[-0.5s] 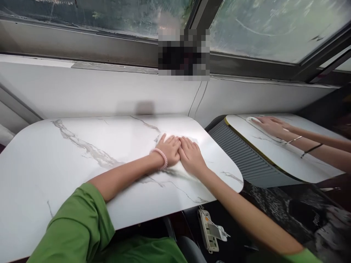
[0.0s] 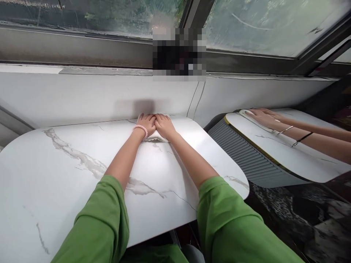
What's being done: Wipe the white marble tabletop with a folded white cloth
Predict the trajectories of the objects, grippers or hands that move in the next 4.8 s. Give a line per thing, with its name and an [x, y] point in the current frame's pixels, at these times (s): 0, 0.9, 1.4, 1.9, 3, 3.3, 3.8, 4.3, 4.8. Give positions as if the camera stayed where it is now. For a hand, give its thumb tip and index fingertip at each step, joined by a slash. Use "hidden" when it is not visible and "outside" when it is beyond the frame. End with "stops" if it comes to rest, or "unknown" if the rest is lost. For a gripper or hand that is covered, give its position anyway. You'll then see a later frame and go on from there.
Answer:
folded white cloth: [155, 129] [155, 209] [118, 140] [119, 139] [96, 145] [93, 141] [99, 168] [78, 215] [68, 155]
left hand: [154, 123]/[156, 118] [160, 209]/[159, 181] [116, 136]/[115, 127] [116, 134]/[117, 126] [91, 136]/[95, 131] [87, 132]/[90, 128] [96, 161]/[98, 149] [76, 203]/[74, 187] [66, 149]/[66, 137]
right hand: [156, 121]/[153, 117] [157, 199]/[149, 175] [120, 132]/[114, 127] [121, 133]/[117, 126] [96, 139]/[93, 133] [93, 133]/[91, 127] [100, 160]/[97, 147] [76, 216]/[60, 196] [63, 156]/[57, 140]

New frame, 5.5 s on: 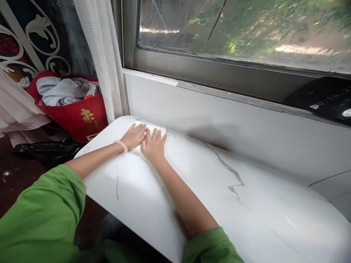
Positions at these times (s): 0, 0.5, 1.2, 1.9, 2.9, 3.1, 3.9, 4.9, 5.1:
folded white cloth: [145, 138] [97, 177] [131, 129] [127, 142] [136, 143] [152, 132] [162, 175] [196, 147] [197, 146]
left hand: [145, 134]/[148, 129] [90, 172]/[97, 157] [132, 124]/[136, 119] [128, 137]/[132, 131] [138, 137]/[142, 131] [153, 127]/[156, 123] [165, 170]/[169, 158] [202, 141]/[205, 136] [203, 139]/[205, 135]
right hand: [145, 140]/[148, 129] [91, 181]/[96, 159] [130, 128]/[134, 119] [126, 144]/[131, 133] [135, 143]/[140, 132] [151, 132]/[154, 123] [164, 180]/[166, 162] [203, 145]/[200, 135] [203, 144]/[201, 135]

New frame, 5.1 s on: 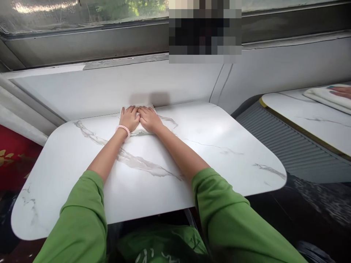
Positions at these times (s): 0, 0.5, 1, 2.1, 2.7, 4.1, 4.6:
folded white cloth: [139, 122] [144, 135] [165, 173] [164, 118] [181, 143] [216, 117] [209, 109]
left hand: [138, 114]/[139, 109] [142, 128]/[141, 120] [170, 167]/[166, 149] [165, 110]/[165, 105] [185, 135]/[180, 124] [220, 112]/[217, 105] [210, 104]/[208, 98]
right hand: [141, 117]/[137, 111] [145, 131]/[141, 121] [172, 172]/[163, 152] [168, 112]/[161, 107] [187, 138]/[178, 127] [221, 113]/[214, 107] [211, 103]/[205, 100]

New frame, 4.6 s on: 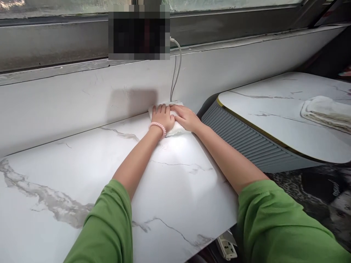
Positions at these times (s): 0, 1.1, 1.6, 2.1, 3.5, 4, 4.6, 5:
folded white cloth: [171, 120] [217, 195] [192, 160] [165, 125] [167, 213] [135, 141] [133, 137] [135, 174]
left hand: [171, 114]/[168, 107] [227, 191]/[216, 165] [194, 156]/[189, 139] [164, 120]/[165, 112] [172, 210]/[165, 180] [134, 136]/[135, 125] [131, 133]/[132, 122] [135, 170]/[136, 153]
right hand: [171, 115]/[166, 111] [227, 194]/[214, 170] [196, 158]/[185, 143] [168, 122]/[161, 114] [171, 206]/[164, 187] [139, 134]/[136, 123] [135, 130]/[134, 119] [137, 168]/[137, 150]

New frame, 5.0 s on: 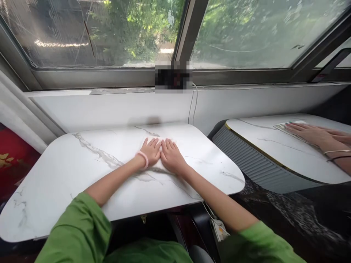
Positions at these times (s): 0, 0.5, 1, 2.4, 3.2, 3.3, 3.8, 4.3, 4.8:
folded white cloth: [159, 156] [150, 187] [130, 140] [117, 170] [112, 150] [111, 157] [87, 194] [90, 145] [90, 143]
left hand: [160, 151]/[161, 143] [151, 183]/[152, 168] [129, 136]/[132, 131] [115, 163]/[117, 151] [113, 145]/[116, 137] [111, 152]/[114, 143] [82, 187]/[87, 172] [90, 139]/[93, 134] [86, 134]/[92, 131]
right hand: [161, 151]/[162, 141] [151, 179]/[148, 165] [132, 135]/[131, 128] [115, 157]/[113, 149] [115, 141]/[113, 137] [112, 148]/[110, 141] [90, 174]/[81, 169] [91, 138]/[91, 133] [88, 136]/[90, 131]

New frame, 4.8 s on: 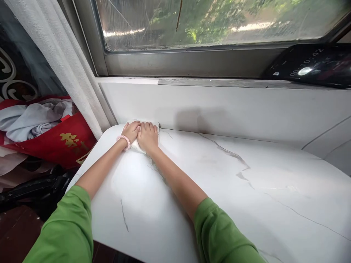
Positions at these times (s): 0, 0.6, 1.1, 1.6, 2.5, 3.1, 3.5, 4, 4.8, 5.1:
folded white cloth: [139, 138] [100, 200] [99, 171] [126, 138] [139, 171] [163, 218] [183, 155] [201, 159] [270, 190] [271, 157]
left hand: [138, 127]/[143, 124] [89, 189]/[94, 173] [94, 153]/[101, 147] [124, 121]/[129, 121] [137, 159]/[141, 148] [161, 198]/[166, 178] [187, 140]/[190, 137] [204, 143]/[205, 143] [289, 185]/[279, 169] [289, 151]/[279, 143]
right hand: [140, 130]/[141, 124] [86, 203]/[93, 175] [87, 172]/[92, 151] [121, 132]/[125, 122] [134, 168]/[135, 150] [153, 212]/[150, 178] [182, 145]/[177, 136] [198, 152]/[194, 140] [299, 185]/[282, 172] [296, 148]/[273, 141]

